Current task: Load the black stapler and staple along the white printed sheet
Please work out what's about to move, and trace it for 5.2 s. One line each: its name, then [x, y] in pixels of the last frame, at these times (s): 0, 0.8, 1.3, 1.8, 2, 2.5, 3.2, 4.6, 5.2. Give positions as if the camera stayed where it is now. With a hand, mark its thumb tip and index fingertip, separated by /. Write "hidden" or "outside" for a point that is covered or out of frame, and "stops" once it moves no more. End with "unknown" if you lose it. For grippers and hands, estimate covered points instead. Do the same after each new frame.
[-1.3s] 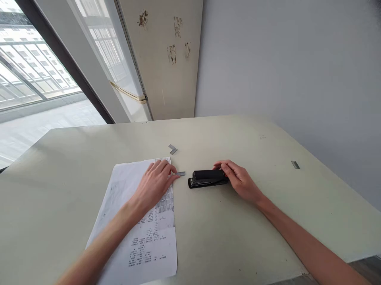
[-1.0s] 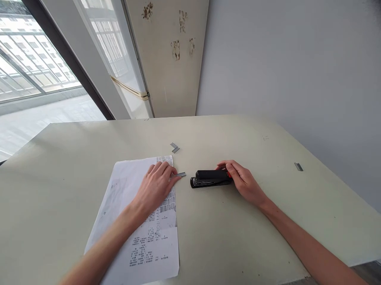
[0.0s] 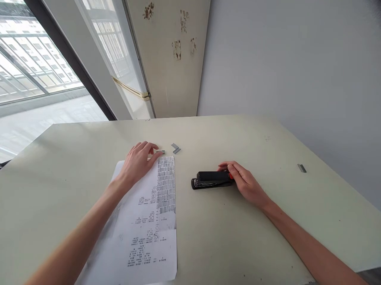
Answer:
black stapler: [213, 180] [215, 179] [216, 180] [216, 179] [216, 180] [216, 180] [216, 180] [217, 191] [215, 195]
white printed sheet: [138, 220] [138, 220] [138, 220] [138, 220] [138, 220] [138, 220] [138, 220] [138, 220] [139, 246]
strip of staples: [160, 151] [161, 153] [161, 153] [161, 149] [169, 155] [185, 181] [186, 182] hidden hidden
left hand: [162, 152]/[159, 151] [199, 184]/[195, 182] [179, 187]/[175, 177] [164, 149]/[161, 152] [167, 155]/[169, 154] [185, 182]/[187, 178] [186, 185]/[186, 182] [186, 208]/[184, 189] outside/[155, 272]
right hand: [229, 165]/[218, 168] [223, 173]/[216, 173] [217, 181]/[216, 178] [217, 181]/[216, 178] [217, 181]/[216, 178] [217, 181]/[216, 178] [217, 181]/[216, 178] [220, 193]/[216, 186] [218, 198]/[216, 189]

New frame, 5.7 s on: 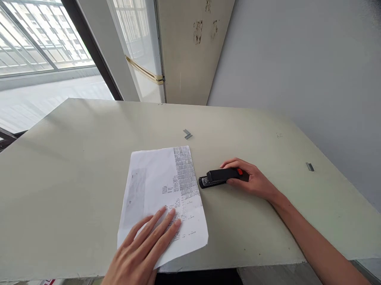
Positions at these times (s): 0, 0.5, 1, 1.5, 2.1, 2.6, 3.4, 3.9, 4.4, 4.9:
black stapler: [224, 177] [224, 184] [223, 188] [213, 189] [208, 192] [207, 193] [209, 193] [208, 194] [205, 194] [224, 179]
white printed sheet: [162, 204] [169, 205] [172, 203] [177, 205] [179, 204] [179, 203] [180, 202] [180, 202] [180, 200] [178, 198]
left hand: [149, 253]/[180, 224] [157, 249]/[191, 226] [192, 282]/[198, 222] [196, 232]/[209, 201] [202, 229]/[212, 202] [203, 227]/[211, 201] [202, 228]/[211, 201] [203, 227]/[212, 201] [202, 224]/[210, 201] [200, 222]/[206, 201]
right hand: [226, 180]/[224, 172] [225, 188]/[222, 180] [227, 186]/[220, 174] [198, 166]/[193, 163] [194, 172]/[190, 166] [194, 174]/[191, 168] [196, 173]/[191, 167] [196, 173]/[192, 168] [195, 174]/[191, 168] [190, 178]/[186, 164]

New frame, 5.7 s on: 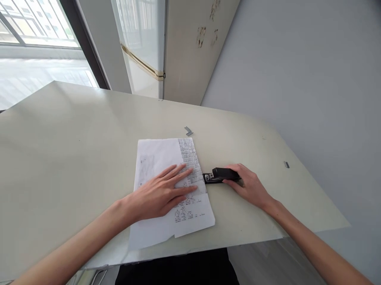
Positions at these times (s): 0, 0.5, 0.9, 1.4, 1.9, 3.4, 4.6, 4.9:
black stapler: [223, 176] [228, 158] [235, 153] [249, 146] [214, 146] [196, 154] [200, 145] [183, 154]
white printed sheet: [169, 189] [165, 187] [196, 198] [254, 168] [252, 171] stops
left hand: [186, 198]/[201, 189] [143, 188]/[152, 163] [173, 208]/[185, 177] [244, 169]/[242, 159] [191, 151]/[189, 144] [180, 160]/[176, 141] [154, 129]/[165, 134] [152, 139]/[166, 136]
right hand: [226, 181]/[223, 171] [229, 161]/[229, 154] [239, 156]/[240, 151] [259, 149]/[257, 145] [216, 148]/[217, 143] [210, 142]/[202, 143] [202, 151]/[203, 145] [193, 155]/[182, 159]

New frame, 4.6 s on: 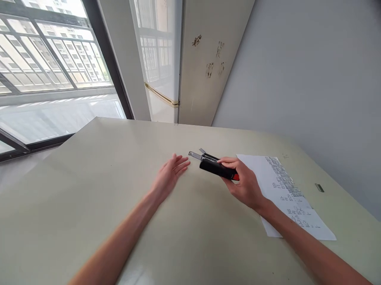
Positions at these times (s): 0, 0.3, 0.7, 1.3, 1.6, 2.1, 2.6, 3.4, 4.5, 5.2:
black stapler: [218, 167] [203, 177] [216, 169] [216, 168] [207, 163] [194, 150] [194, 150] [194, 150] [199, 155] [243, 181]
white printed sheet: [279, 195] [279, 195] [279, 195] [279, 195] [279, 195] [279, 195] [279, 195] [269, 199] [176, 220] [184, 202]
strip of staples: hidden hidden hidden [183, 173] [184, 175] [186, 177] [274, 181] [327, 197] stops
left hand: [175, 153]/[185, 157] [173, 162]/[186, 159] [180, 164]/[183, 156] [195, 172]/[195, 163] [184, 162]/[185, 163] [181, 160]/[195, 164] [214, 179]/[221, 184] [254, 232]/[265, 214] [168, 212]/[178, 193] [191, 180]/[193, 173]
right hand: [222, 174]/[223, 169] [213, 180]/[203, 184] [224, 177]/[217, 173] [219, 173]/[218, 167] [205, 166]/[209, 163] [194, 178]/[190, 166] [276, 185]/[275, 178] [293, 213]/[287, 194] [202, 157]/[202, 153] [250, 182]/[244, 177]

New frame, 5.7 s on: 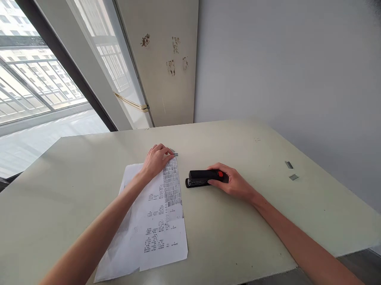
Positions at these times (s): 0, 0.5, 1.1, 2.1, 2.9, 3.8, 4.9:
strip of staples: [175, 154] [176, 172] hidden hidden [165, 180] [182, 182] hidden
left hand: [175, 153]/[173, 156] [171, 170]/[174, 171] [169, 176]/[161, 190] [185, 182]/[183, 181] [163, 177]/[173, 181] [184, 181]/[189, 178] [193, 184]/[187, 180]
right hand: [209, 180]/[207, 174] [209, 179]/[206, 175] [214, 168]/[210, 172] [207, 181]/[207, 176] stops

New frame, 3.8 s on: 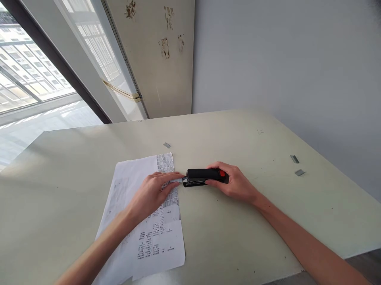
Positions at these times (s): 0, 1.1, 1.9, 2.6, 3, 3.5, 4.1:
black stapler: [206, 177] [206, 180] [206, 187] [211, 207] [211, 208] [198, 215] [194, 213]
white printed sheet: [143, 215] [143, 215] [143, 218] [149, 240] [163, 230] [165, 227] [173, 224]
left hand: [180, 181]/[186, 177] [190, 184]/[183, 179] outside/[145, 235] outside/[152, 283] outside/[173, 274] [186, 270]/[196, 226] [195, 264]/[203, 224]
right hand: [206, 181]/[207, 174] [206, 183]/[205, 177] [206, 190]/[205, 182] [211, 214]/[210, 203] [212, 212]/[207, 198] [176, 187]/[177, 184] [176, 190]/[176, 182]

